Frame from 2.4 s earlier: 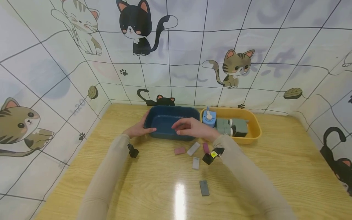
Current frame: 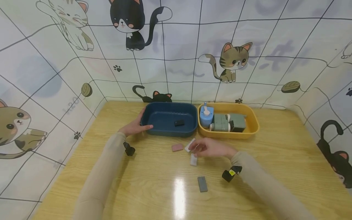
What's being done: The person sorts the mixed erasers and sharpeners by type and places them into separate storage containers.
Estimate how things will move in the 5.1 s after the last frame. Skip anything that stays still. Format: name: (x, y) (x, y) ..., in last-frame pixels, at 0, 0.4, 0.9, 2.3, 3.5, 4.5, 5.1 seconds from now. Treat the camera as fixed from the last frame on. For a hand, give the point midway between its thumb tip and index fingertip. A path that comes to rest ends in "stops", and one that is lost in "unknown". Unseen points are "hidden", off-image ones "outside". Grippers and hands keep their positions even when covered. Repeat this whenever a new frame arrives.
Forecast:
small white eraser: (194, 160) (194, 160) (194, 160) (193, 159) (193, 154) (187, 149) (183, 145)
right hand: (194, 153) (196, 155) (196, 158) (194, 161) (193, 155) (188, 150) (184, 145)

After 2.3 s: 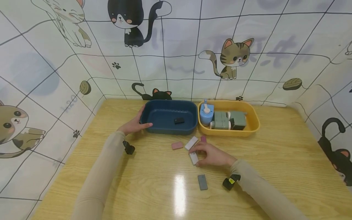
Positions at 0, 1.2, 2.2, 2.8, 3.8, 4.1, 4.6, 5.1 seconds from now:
small white eraser: (194, 158) (193, 152) (187, 148) (183, 143) (177, 130) (178, 125) (179, 121) (182, 117)
right hand: (194, 159) (193, 153) (188, 148) (184, 144) (178, 130) (179, 126) (181, 121) (184, 117)

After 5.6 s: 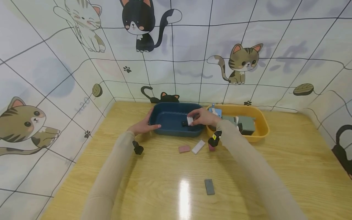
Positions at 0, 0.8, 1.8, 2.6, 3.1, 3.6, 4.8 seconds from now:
small white eraser: (190, 121) (196, 127) stops
right hand: (191, 121) (191, 122) (194, 121) (197, 130) (200, 141) (204, 149) (212, 172)

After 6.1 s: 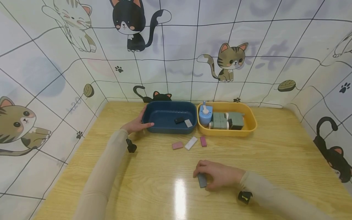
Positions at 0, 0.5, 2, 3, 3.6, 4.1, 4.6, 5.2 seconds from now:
gray eraser: (202, 180) (200, 176) (185, 161) (178, 149) (173, 142) (176, 133) (177, 126) (178, 123)
right hand: (202, 184) (200, 180) (186, 163) (178, 150) (173, 143) (176, 134) (176, 127) (178, 123)

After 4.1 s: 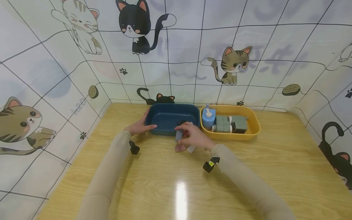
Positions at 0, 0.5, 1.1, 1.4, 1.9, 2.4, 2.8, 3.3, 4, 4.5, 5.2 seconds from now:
gray eraser: (179, 135) (180, 128) (181, 125) (182, 123) (181, 125) (188, 127) stops
right hand: (179, 136) (179, 129) (181, 125) (181, 123) (181, 122) (182, 120) (183, 120) (186, 122) (191, 134) (195, 143) (197, 145)

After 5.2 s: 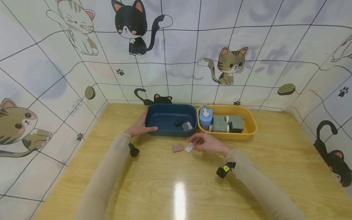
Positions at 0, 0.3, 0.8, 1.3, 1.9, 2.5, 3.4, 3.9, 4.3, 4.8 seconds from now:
long white eraser: (190, 147) (190, 147) (190, 147) (191, 146) (191, 148) (191, 147) (188, 142) (187, 139) (185, 136) (183, 133)
right hand: (194, 145) (193, 145) (193, 145) (192, 148) (193, 150) (192, 149) (190, 143) (187, 141) (186, 137) (183, 134)

